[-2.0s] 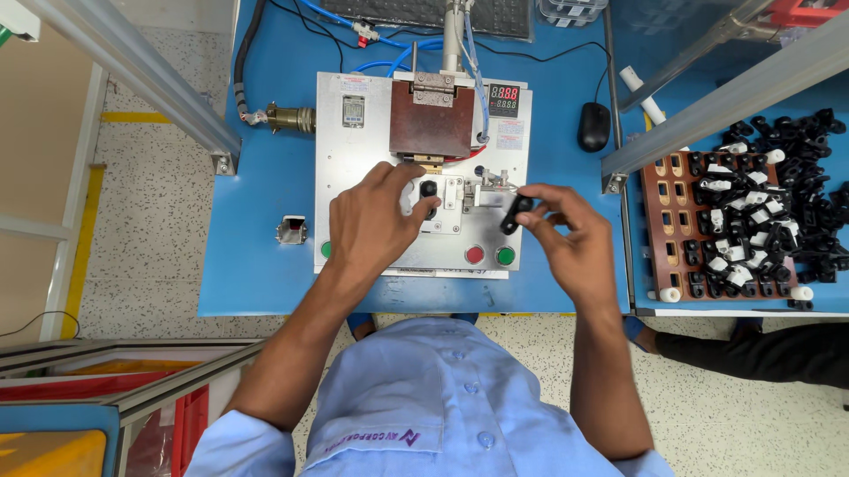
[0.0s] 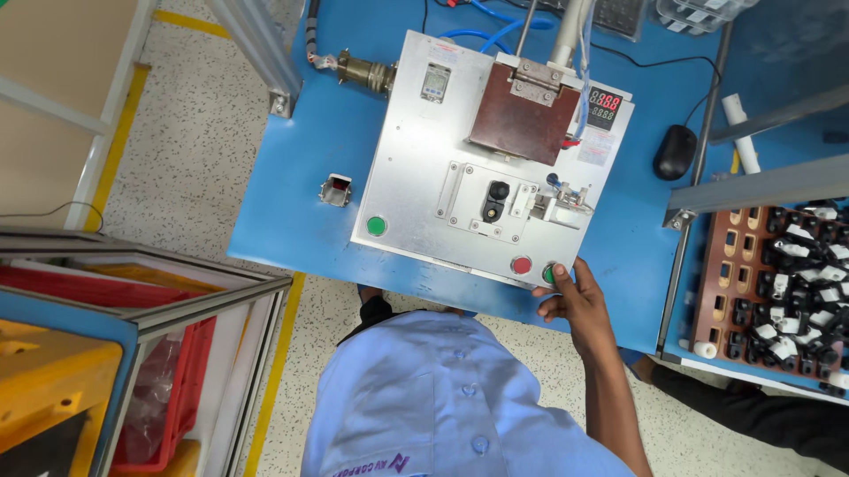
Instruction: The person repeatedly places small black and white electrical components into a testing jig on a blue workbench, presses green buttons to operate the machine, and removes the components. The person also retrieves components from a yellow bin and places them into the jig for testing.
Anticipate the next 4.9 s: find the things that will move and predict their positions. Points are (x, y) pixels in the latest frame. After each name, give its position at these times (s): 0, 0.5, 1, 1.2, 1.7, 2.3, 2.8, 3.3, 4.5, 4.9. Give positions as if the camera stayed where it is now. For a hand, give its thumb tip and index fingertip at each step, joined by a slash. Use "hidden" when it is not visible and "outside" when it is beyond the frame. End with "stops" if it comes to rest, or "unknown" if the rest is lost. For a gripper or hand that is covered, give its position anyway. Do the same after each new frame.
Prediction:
black and white switch component: (495, 201) (495, 201) (495, 201) (495, 201) (495, 201) (495, 201) (495, 201) (495, 201) (491, 205) (342, 179)
black and white switch component: hidden hidden hidden hidden hidden (654, 269) (559, 269) (563, 274) (521, 224) (483, 206)
right hand: (559, 263)/(550, 259) (558, 264)/(546, 256) (557, 262)/(544, 248) (643, 271)/(636, 259) (722, 277)/(732, 277) (661, 267)/(664, 255) (564, 255)/(561, 248) (538, 270)/(549, 249) (523, 231)/(532, 203) (490, 202)/(517, 179)

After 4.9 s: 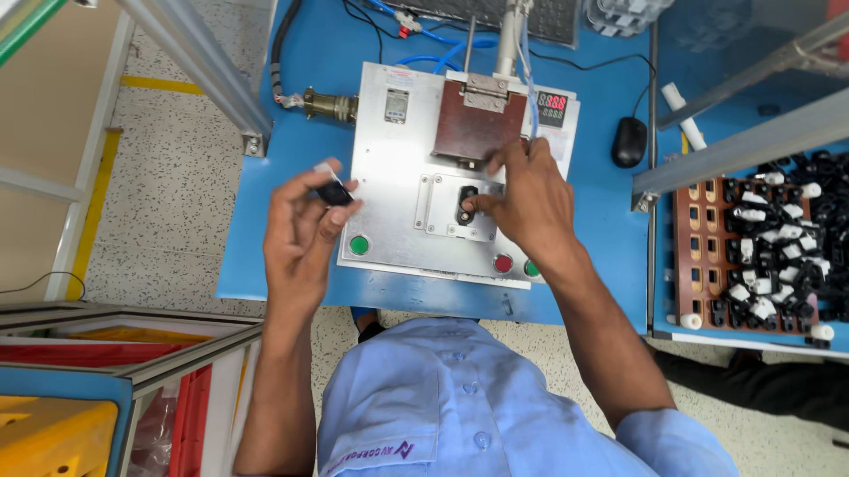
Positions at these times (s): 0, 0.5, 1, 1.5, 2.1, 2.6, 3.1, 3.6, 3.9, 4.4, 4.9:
black and white switch component: (333, 189) (405, 216) (336, 227) (332, 225) (329, 222) hidden hidden hidden (314, 245) stops
black and white switch component: hidden hidden hidden hidden hidden hidden (729, 277) (589, 264) (547, 267) (547, 265) (600, 291)
left hand: (343, 207)/(329, 179) (401, 240)/(387, 210) (308, 226)/(329, 206) (362, 239)/(353, 222) (368, 222)/(354, 204) (466, 178)/(452, 165) (465, 174)/(459, 154) (448, 188)/(417, 180) (360, 238)/(330, 226) (353, 243)/(341, 228) (419, 226)/(397, 201)
right hand: (473, 199)/(494, 174) (474, 200)/(488, 196) (561, 252)/(578, 226) (530, 254)/(522, 253) (550, 253)/(542, 240) (708, 273)/(744, 276) (727, 267)/(726, 268) (597, 251)/(588, 245) (538, 261)/(537, 250) (523, 265)/(534, 253) (603, 283)/(606, 269)

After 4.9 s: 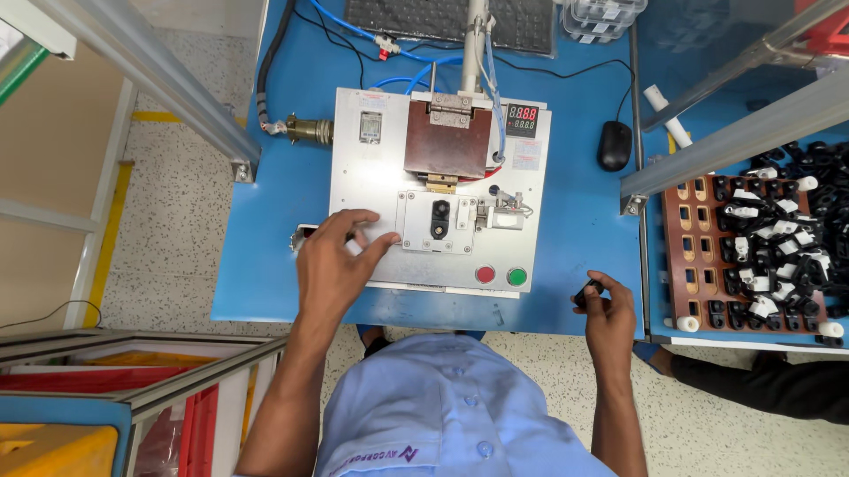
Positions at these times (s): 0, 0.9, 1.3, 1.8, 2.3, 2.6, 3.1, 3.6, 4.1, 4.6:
black and white switch component: (300, 263) (284, 257) (350, 293) (326, 303) (296, 267) (309, 257) (320, 255) (424, 176) (417, 175) (400, 192)
black and white switch component: (439, 219) (321, 216) (398, 262) (351, 271) hidden hidden hidden hidden hidden hidden
black and white switch component: (588, 294) (442, 220) (443, 218) (444, 218) (432, 214) stops
left hand: (395, 241)/(373, 218) (331, 232)/(307, 207) (406, 283)/(375, 264) (329, 265)/(350, 245) (332, 260)/(310, 270) (344, 260)/(320, 259) (344, 246)/(330, 239) (442, 204)/(421, 173) (430, 208)/(423, 170) (417, 202)/(397, 188)
right hand: (589, 286)/(591, 272) (442, 218)/(452, 190) (454, 211)/(466, 208) (454, 231)/(439, 216) (531, 275)/(538, 253) (514, 272)/(507, 268) (524, 269)/(516, 258) (763, 280)/(775, 284) (788, 261)/(787, 270) (668, 250)/(662, 230)

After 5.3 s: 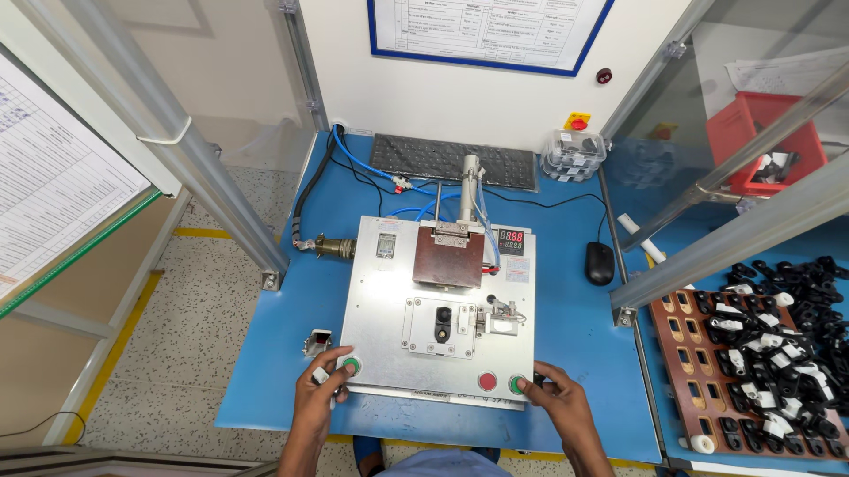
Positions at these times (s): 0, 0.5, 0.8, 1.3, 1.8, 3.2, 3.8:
black and white switch component: (320, 376) (328, 376) (334, 373) (430, 321) (333, 364) (343, 398) (345, 408)
black and white switch component: (442, 325) (442, 325) (442, 325) (448, 319) (373, 338) (371, 372) (367, 369)
black and white switch component: (540, 380) (547, 380) (593, 409) (475, 326) (452, 321) stops
left hand: (353, 369)/(351, 352) (361, 371)/(357, 360) (372, 353)/(361, 336) (455, 312)/(441, 292) (384, 350)/(368, 328) (378, 389)/(368, 365) (385, 387)/(376, 376)
right hand: (519, 383)/(528, 370) (537, 383)/(541, 368) (590, 404)/(592, 383) (476, 332)/(477, 307) (452, 321)/(454, 302) (454, 321)/(473, 310) (454, 316)/(474, 308)

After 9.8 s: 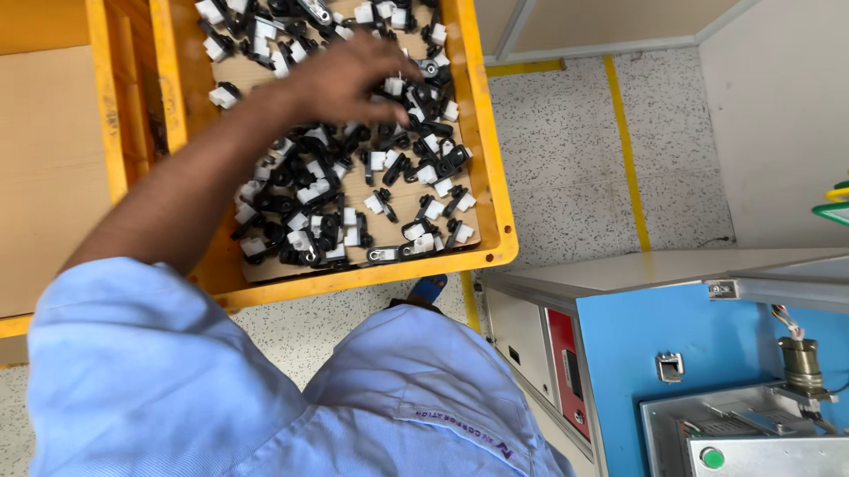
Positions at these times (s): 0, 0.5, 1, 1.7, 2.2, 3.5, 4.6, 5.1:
left hand: (383, 113)/(389, 70) (302, 93)/(298, 64) (629, 317)/(661, 279) (664, 405)/(685, 386) (676, 418)/(707, 394) outside (687, 412)/(708, 389) (688, 411)/(704, 384)

